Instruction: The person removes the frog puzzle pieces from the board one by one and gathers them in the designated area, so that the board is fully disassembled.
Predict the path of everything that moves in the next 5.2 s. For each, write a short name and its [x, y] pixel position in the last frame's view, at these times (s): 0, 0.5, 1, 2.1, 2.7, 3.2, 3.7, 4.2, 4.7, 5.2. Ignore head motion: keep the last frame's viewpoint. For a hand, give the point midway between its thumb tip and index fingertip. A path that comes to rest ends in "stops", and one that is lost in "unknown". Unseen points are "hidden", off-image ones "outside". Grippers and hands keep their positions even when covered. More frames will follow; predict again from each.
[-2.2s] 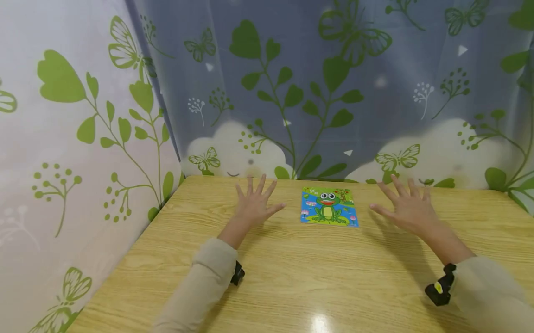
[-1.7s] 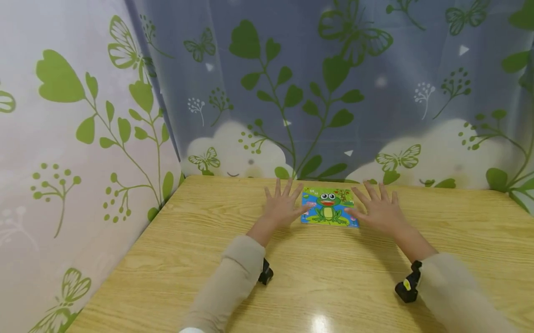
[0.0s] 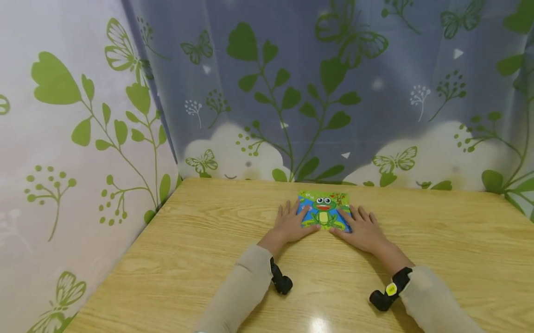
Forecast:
frog puzzle board: [324, 213] [319, 218] hidden [300, 237] [294, 244] [291, 249] [289, 253] [287, 256] stops
green and blue corner puzzle piece: [307, 198] [302, 202] hidden [284, 219] [278, 226] [274, 229] [272, 232] stops
puzzle piece with frog eyes: [324, 200] [319, 204] hidden [301, 222] [296, 229] [293, 233] [291, 236] stops
corner puzzle piece with tree: [340, 200] [335, 205] hidden [318, 222] [314, 229] [311, 233] [308, 236] [306, 238] [309, 235] [309, 235]
blue puzzle piece with pink lotus: [309, 212] [303, 217] hidden [283, 234] [277, 242] [274, 246] [271, 250] stops

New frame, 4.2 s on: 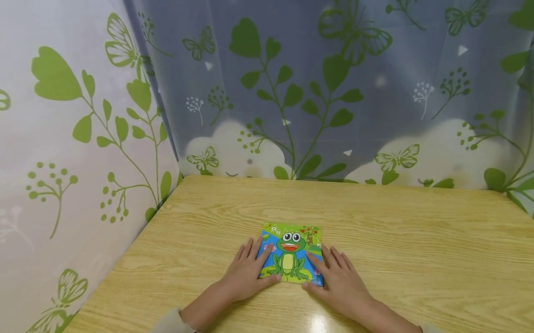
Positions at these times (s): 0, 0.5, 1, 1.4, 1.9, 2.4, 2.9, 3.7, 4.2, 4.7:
green and blue corner puzzle piece: [273, 232] [271, 231] [271, 231] [271, 231] [271, 231] [272, 231] [274, 231] [284, 227] [312, 228] [339, 228]
left hand: [276, 254] [273, 243] [270, 241] unknown
right hand: [303, 262] [291, 243] [275, 231] [273, 229] [273, 227] [272, 227] [273, 228] [282, 224] [311, 223] [337, 224]

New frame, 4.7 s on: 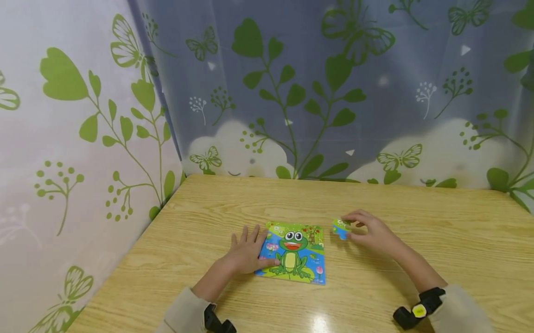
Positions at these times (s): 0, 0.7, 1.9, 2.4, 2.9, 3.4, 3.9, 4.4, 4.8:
right hand: [339, 223] [341, 231] [336, 227] [299, 230] [293, 228] stops

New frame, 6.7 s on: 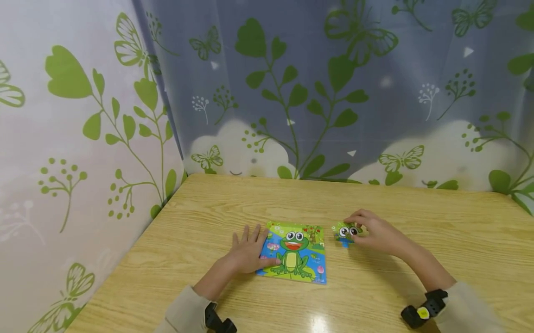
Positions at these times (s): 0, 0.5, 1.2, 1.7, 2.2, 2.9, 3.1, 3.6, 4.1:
puzzle piece with frog eyes: [348, 230] [372, 235] stops
right hand: [344, 226] [366, 230] [366, 234] [366, 234] [366, 234] [332, 227] [316, 229] [307, 229] [307, 228]

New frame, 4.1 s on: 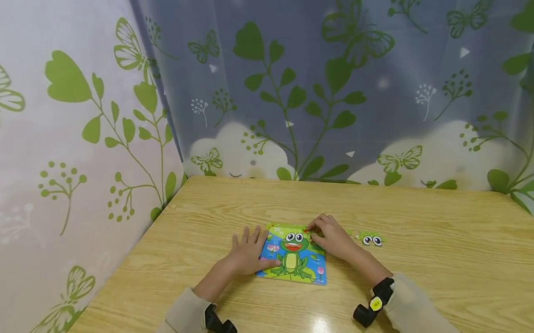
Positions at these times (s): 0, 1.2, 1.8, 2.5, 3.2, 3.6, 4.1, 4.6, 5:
corner puzzle piece with tree: [311, 233] [315, 235] [317, 233] [358, 232] [398, 236] [397, 240] stops
right hand: [307, 229] [308, 232] [311, 229] [351, 226] [391, 231] stops

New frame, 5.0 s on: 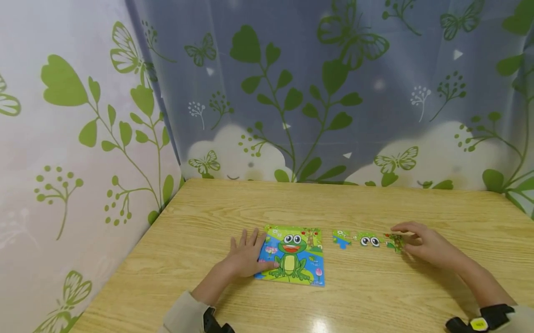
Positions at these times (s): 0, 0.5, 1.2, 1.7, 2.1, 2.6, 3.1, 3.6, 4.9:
blue puzzle piece with pink lotus: [271, 251] [271, 251] [271, 251] [271, 250] [271, 249] [272, 249] [279, 246] [314, 244] [344, 258]
right hand: [389, 233] [351, 227] [286, 237] [276, 246] [276, 244] [278, 243] [286, 240] [317, 238] [346, 253]

